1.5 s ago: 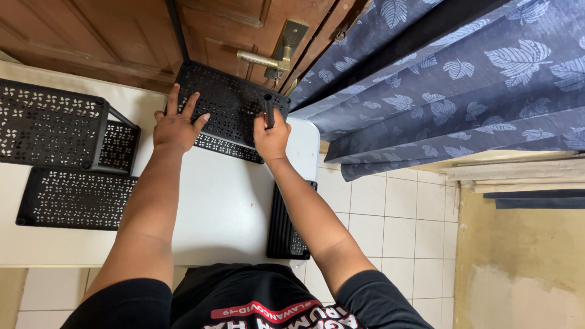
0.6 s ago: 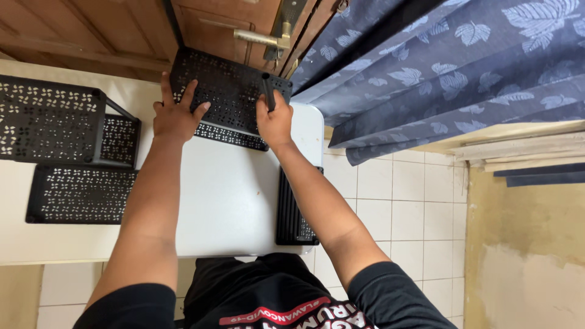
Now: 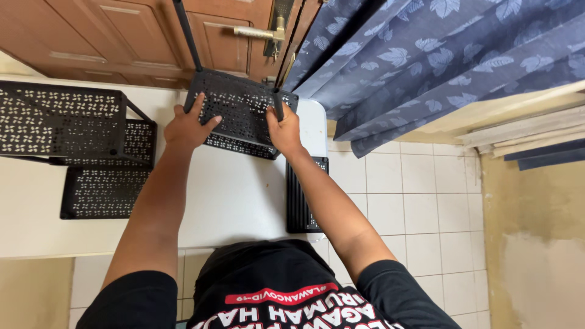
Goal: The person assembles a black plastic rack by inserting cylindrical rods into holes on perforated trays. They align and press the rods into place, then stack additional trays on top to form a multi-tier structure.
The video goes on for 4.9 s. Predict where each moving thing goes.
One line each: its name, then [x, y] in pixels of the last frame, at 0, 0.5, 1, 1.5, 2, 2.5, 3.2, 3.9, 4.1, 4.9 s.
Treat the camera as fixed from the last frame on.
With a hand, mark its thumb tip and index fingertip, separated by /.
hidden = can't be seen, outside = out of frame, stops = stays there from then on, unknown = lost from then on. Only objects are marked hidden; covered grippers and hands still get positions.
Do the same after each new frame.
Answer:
black two-tier rack with upright rod: [241, 111] [243, 133] [240, 134] [240, 134] [238, 135] [238, 134] stops
black plastic rod: [279, 108] [284, 138] [282, 136] [279, 136] [281, 138] [284, 135] [284, 133] [276, 134] [274, 135] [281, 132]
left hand: [221, 118]/[201, 91] [221, 144]/[201, 119] [218, 145]/[205, 126] [236, 159]/[221, 127] [236, 160]/[223, 129] [236, 158]/[224, 127] [238, 155]/[225, 125] [234, 156]/[223, 132] [234, 157]/[223, 133] [236, 153]/[225, 129]
right hand: [269, 109]/[271, 115] [268, 136]/[275, 149] [267, 136]/[274, 151] [267, 137]/[273, 151] [268, 137]/[272, 151] [272, 134]/[273, 146] [273, 132]/[274, 144] [265, 133]/[273, 149] [265, 134]/[272, 150] [271, 130]/[272, 140]

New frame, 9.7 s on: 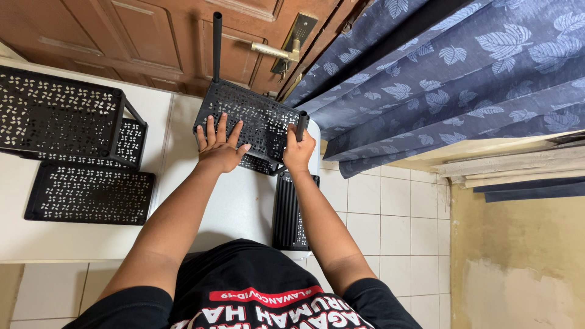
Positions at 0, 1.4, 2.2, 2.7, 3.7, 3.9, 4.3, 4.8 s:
black plastic rod: [300, 129] [297, 126] [295, 125] [294, 124] [291, 121] [289, 120] [288, 119] [285, 117]
right hand: [290, 127]/[288, 135] [289, 126]/[287, 128] [287, 125]/[284, 126] [287, 123]/[284, 126] [285, 123]/[282, 123] stops

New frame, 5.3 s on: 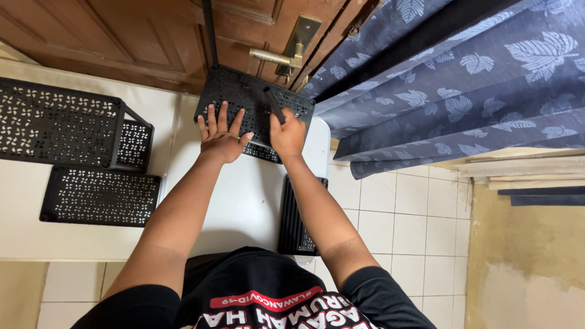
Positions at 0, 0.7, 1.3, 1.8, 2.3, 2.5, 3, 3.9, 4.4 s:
black two-tier rack with upright rod: [253, 110] [259, 112] [261, 112] [262, 116] [246, 130] [239, 135] [244, 131] [233, 123] [235, 122]
black plastic rod: [276, 107] [300, 110] [296, 121] [297, 127] [267, 157] [272, 157] [279, 151] [260, 188] [249, 189]
left hand: [251, 133]/[242, 109] [256, 134]/[249, 110] [253, 138]/[230, 114] [259, 139]/[251, 129] [234, 154]/[230, 146] [229, 155]/[222, 147] [228, 152]/[224, 147] [240, 175]/[237, 165] [241, 174]/[238, 167]
right hand: [273, 113]/[274, 116] [291, 114]/[293, 127] [287, 122]/[286, 127] [288, 130]/[287, 135] [258, 160]/[260, 166] [259, 159]/[260, 168] [263, 157]/[266, 165] [246, 182]/[251, 186] [235, 185]/[246, 191]

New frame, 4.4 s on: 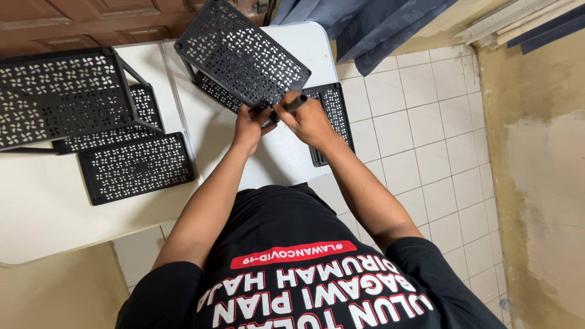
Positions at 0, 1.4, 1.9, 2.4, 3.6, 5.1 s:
black two-tier rack with upright rod: [241, 60] [241, 55] [240, 55] [247, 68] [242, 74] [242, 74]
black plastic rod: [291, 107] [295, 93] [286, 94] [303, 99] [319, 74] [319, 74]
black perforated tray: [137, 168] [137, 168] [137, 168] [137, 168] [137, 168] [156, 156]
left hand: [268, 110]/[262, 105] [265, 107]/[258, 99] [223, 99]/[212, 90] [203, 65]/[185, 53] [153, 170]/[148, 164] [116, 183]/[109, 177]
right hand: [276, 107]/[287, 111] [273, 87]/[275, 97] [267, 113]/[302, 88] [287, 111]/[308, 87] [249, 157]/[252, 148] [210, 155]/[215, 151]

